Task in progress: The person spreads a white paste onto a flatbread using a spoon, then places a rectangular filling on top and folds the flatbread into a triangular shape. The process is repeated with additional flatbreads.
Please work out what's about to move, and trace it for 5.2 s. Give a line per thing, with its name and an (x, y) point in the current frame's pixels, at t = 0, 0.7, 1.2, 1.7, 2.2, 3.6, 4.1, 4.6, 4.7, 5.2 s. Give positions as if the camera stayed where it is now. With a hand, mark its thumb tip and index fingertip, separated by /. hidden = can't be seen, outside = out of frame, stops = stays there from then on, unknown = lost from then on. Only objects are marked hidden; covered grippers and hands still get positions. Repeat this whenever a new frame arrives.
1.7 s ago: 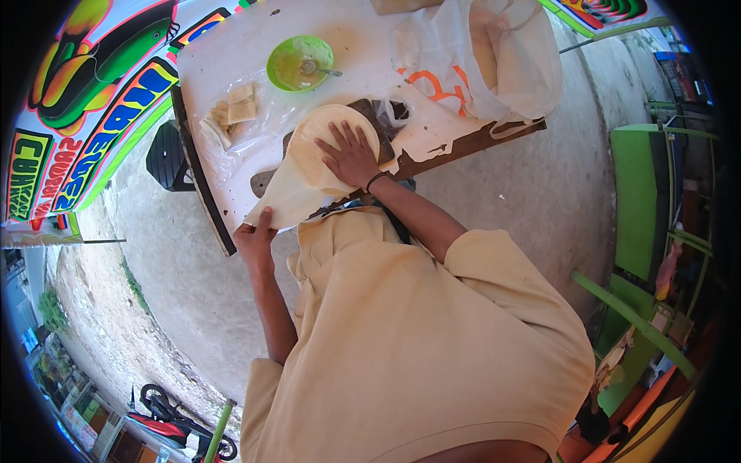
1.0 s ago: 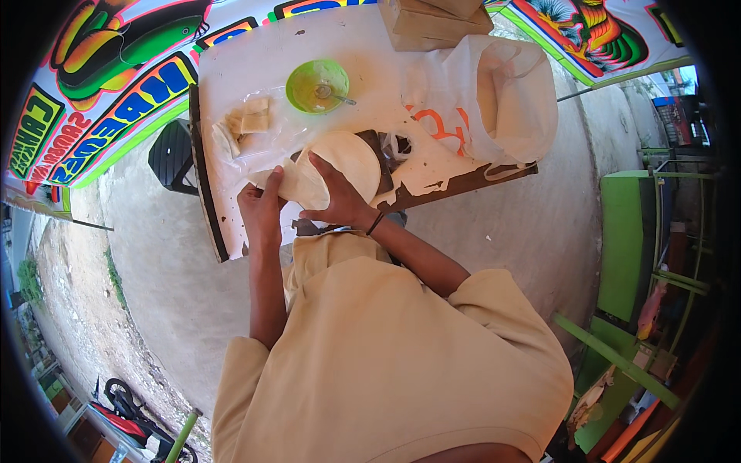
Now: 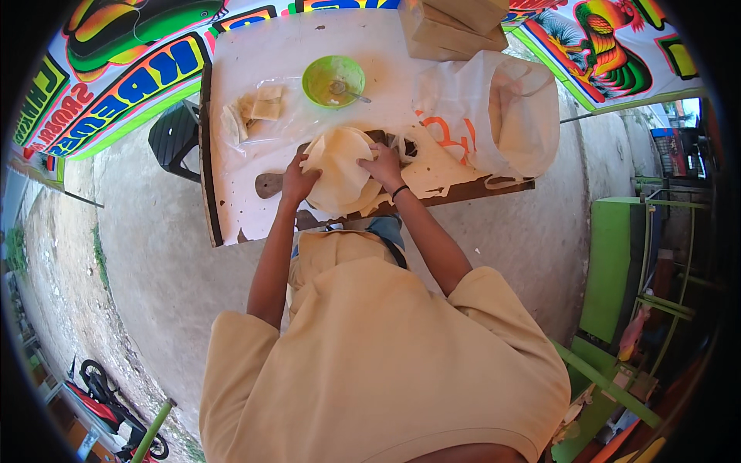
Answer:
left hand: (320, 170)/(310, 155) (312, 192)/(293, 170) (315, 191)/(292, 175) (319, 193)/(298, 175) (317, 195)/(294, 176) stops
right hand: (358, 158)/(367, 148) (370, 177)/(379, 156) (374, 135)/(394, 117) (352, 94)/(360, 89) (372, 92)/(377, 87) (423, 142)/(424, 133) (413, 149)/(412, 151) (407, 151)/(407, 148) (408, 151)/(407, 148) (413, 150)/(413, 146)

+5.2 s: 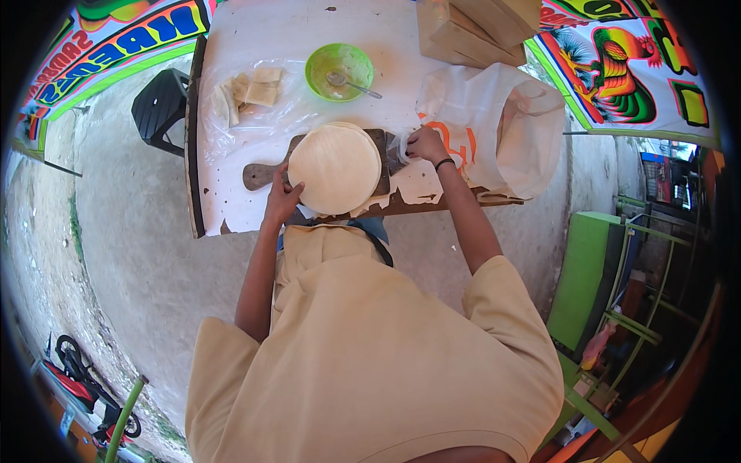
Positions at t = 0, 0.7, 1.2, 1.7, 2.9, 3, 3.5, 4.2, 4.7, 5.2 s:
left hand: (301, 185)/(286, 165) (305, 183)/(289, 162) (305, 182)/(289, 162) (305, 182)/(289, 162) (301, 183)/(286, 165) (301, 183)/(286, 164) (302, 182)/(287, 163) (302, 188)/(289, 162) (302, 210)/(307, 199) (302, 168)/(295, 164)
right hand: (409, 150)/(409, 146) (341, 162)/(340, 159) (336, 164)/(333, 161) (333, 156)/(331, 149) (404, 146)/(406, 143) (403, 146)/(406, 143) (397, 141)/(397, 141) (337, 169)/(336, 157) (357, 197)/(357, 192) (353, 148)/(355, 147)

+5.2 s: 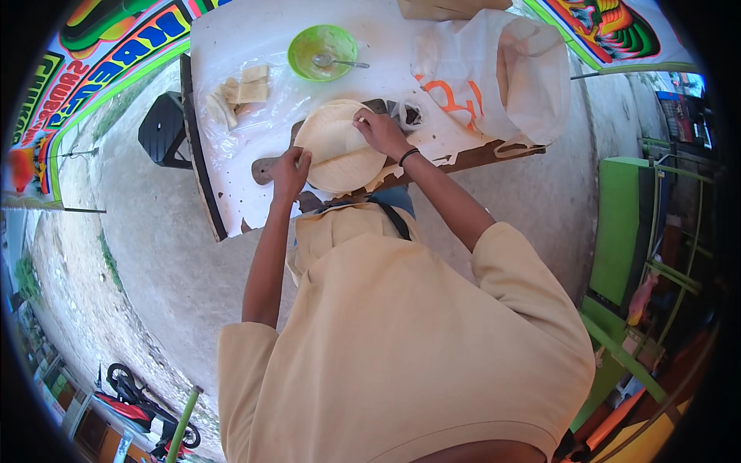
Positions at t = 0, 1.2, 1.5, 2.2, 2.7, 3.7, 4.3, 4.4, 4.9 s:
left hand: (309, 154)/(303, 152) (303, 147)/(294, 146) (300, 147)/(293, 149) (301, 148)/(294, 147) (296, 146)/(293, 147) (303, 147)/(292, 143) (329, 147)/(327, 144) (334, 164)/(333, 160) (322, 175)/(316, 172)
right hand: (356, 124)/(358, 122) (348, 107)/(351, 106) (349, 108)/(350, 107) (347, 116)/(350, 107) (354, 109)/(353, 103) (345, 71)/(359, 85) (360, 52)/(361, 65) (362, 46)/(362, 59) (352, 54)/(351, 65)

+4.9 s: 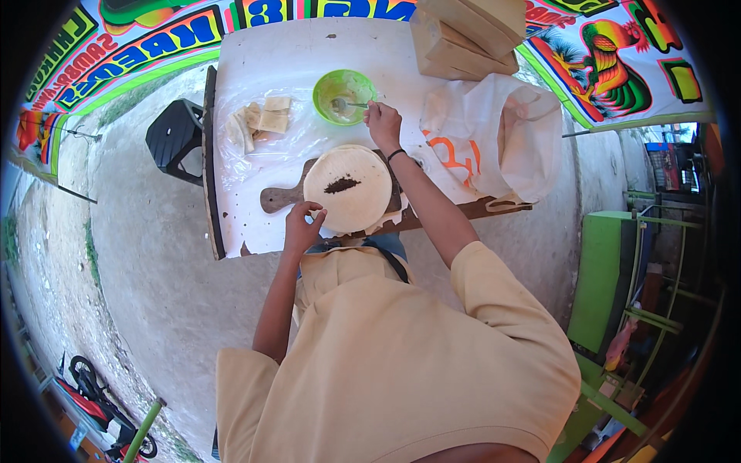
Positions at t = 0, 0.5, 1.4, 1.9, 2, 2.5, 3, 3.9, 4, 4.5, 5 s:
metal spoon: (352, 104) (365, 111) (366, 159) (367, 141) (377, 111) (352, 98) (357, 97) (350, 106) (355, 107) (380, 117) (361, 94)
left hand: (325, 213)/(320, 209) (317, 207)/(306, 205) stops
right hand: (370, 102)/(367, 112) (405, 113)/(394, 120) (382, 173)/(380, 165) (397, 144)/(392, 142) (408, 120)/(400, 120) (365, 104)/(362, 104) (367, 100)/(365, 99) (374, 99)/(366, 108) (386, 101)/(376, 108) (420, 122)/(410, 126) (379, 108)/(376, 101)

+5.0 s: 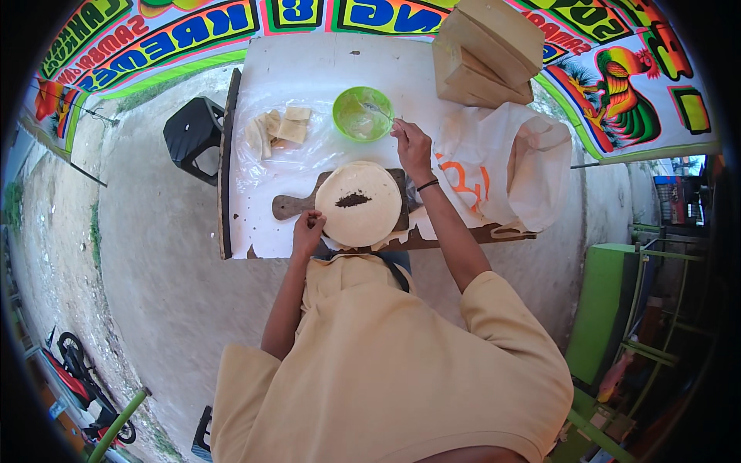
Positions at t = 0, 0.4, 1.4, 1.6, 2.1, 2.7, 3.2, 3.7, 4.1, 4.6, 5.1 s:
metal spoon: (380, 112) (384, 114) (380, 126) (383, 153) (369, 182) (370, 183) (372, 177) (391, 128) (369, 119) (373, 120) (376, 128)
right hand: (396, 128)/(394, 121) (396, 128)/(395, 122) (418, 130)/(407, 134) (423, 154)/(412, 160) (390, 191)/(386, 187) (395, 181)/(390, 182) (400, 174)/(396, 183) (419, 131)/(410, 138) (382, 116)/(380, 119) (383, 118)/(384, 120) (411, 127)/(400, 133)

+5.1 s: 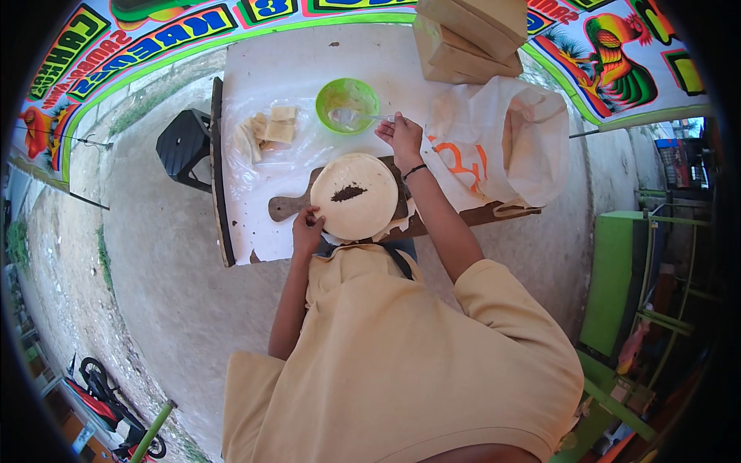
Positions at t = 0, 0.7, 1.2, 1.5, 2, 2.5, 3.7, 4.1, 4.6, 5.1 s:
metal spoon: (362, 117) (363, 179) (365, 172) (374, 124) (362, 113) stops
left hand: (323, 218)/(318, 209) (324, 215)/(318, 207) (323, 215)/(318, 207) (322, 215)/(317, 207) (323, 184)/(321, 171) (324, 177)/(323, 168) (333, 190)/(336, 183) (333, 205)/(336, 200) (341, 217)/(343, 213) (341, 220)/(343, 215)
right hand: (398, 112)/(388, 119) (382, 188)/(379, 182) (387, 187)/(385, 179) (408, 128)/(396, 131) (365, 153)/(366, 142) (368, 163)/(364, 156) (364, 177)/(361, 170) (367, 197)/(362, 194) (370, 204)/(367, 201) (370, 208)/(366, 204)

